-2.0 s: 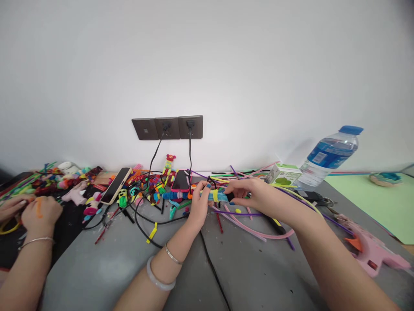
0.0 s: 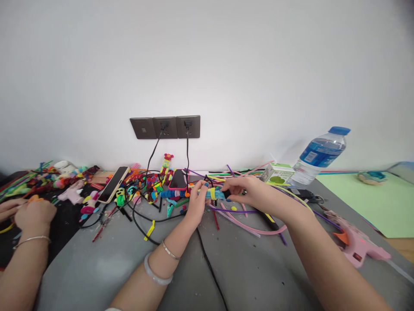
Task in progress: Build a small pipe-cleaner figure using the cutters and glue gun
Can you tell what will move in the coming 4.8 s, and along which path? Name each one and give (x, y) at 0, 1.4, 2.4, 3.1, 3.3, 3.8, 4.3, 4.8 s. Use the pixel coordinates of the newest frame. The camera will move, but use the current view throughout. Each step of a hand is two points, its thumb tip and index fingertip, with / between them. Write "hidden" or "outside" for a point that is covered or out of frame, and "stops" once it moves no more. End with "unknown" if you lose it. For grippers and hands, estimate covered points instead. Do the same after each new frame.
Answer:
blue and yellow pipe-cleaner figure with black hat: (217, 194) (217, 192) (229, 189) (226, 188) (225, 188) (225, 188) (224, 187) (224, 195)
left hand: (208, 184)/(208, 189) (209, 184)/(208, 189) (224, 195)/(216, 190) (222, 195)/(217, 189) (221, 196)/(218, 190) (223, 195)/(217, 189) (227, 196)/(220, 187) (233, 206)/(221, 197)
right hand: (229, 196)/(223, 195) (231, 192)/(221, 187) (242, 191)/(236, 185) (236, 186)/(231, 182) (236, 185)/(231, 182) (235, 185)/(228, 182) (238, 180)/(228, 175) (234, 182)/(220, 185)

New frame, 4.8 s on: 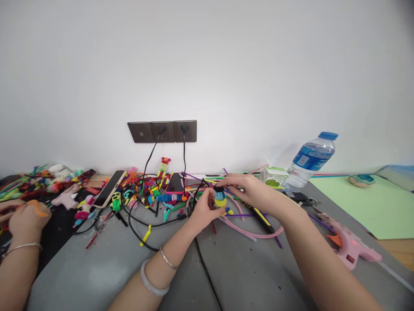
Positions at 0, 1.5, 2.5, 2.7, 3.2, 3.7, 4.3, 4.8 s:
blue and yellow pipe-cleaner figure with black hat: (220, 199) (224, 197) (230, 200) (230, 202) (229, 201) (230, 201) (229, 202) (233, 197)
left hand: (229, 209)/(217, 201) (228, 204)/(229, 203) (222, 204)/(221, 201) (221, 204)/(222, 203) (220, 203)/(222, 202) (221, 202)/(223, 200) (220, 201)/(223, 202) (210, 194)/(215, 198)
right hand: (229, 186)/(215, 188) (234, 191)/(223, 184) (233, 191)/(238, 190) (231, 192)/(236, 191) (230, 190)/(230, 190) (233, 189)/(235, 188) (227, 190)/(232, 190) (239, 187)/(235, 185)

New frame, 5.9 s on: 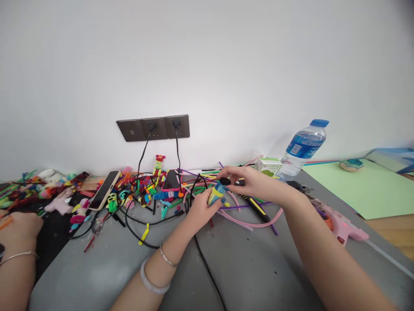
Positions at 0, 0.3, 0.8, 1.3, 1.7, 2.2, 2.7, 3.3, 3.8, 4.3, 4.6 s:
left hand: (221, 199)/(220, 196) (222, 198)/(220, 198) (220, 201)/(218, 201) (219, 202)/(218, 200) (219, 201)/(216, 200) (221, 199)/(220, 199) (222, 199)/(220, 200) (220, 199)/(218, 200) (220, 199)/(217, 195) (215, 196)/(212, 188) (212, 196)/(211, 189)
right hand: (227, 187)/(218, 181) (224, 186)/(224, 181) (222, 190)/(225, 186) (221, 191)/(224, 187) (220, 190)/(223, 187) (240, 169)/(229, 160) (226, 182)/(221, 179) (224, 182)/(222, 182) (226, 186)/(222, 184) (230, 185)/(221, 178) (230, 185)/(223, 181)

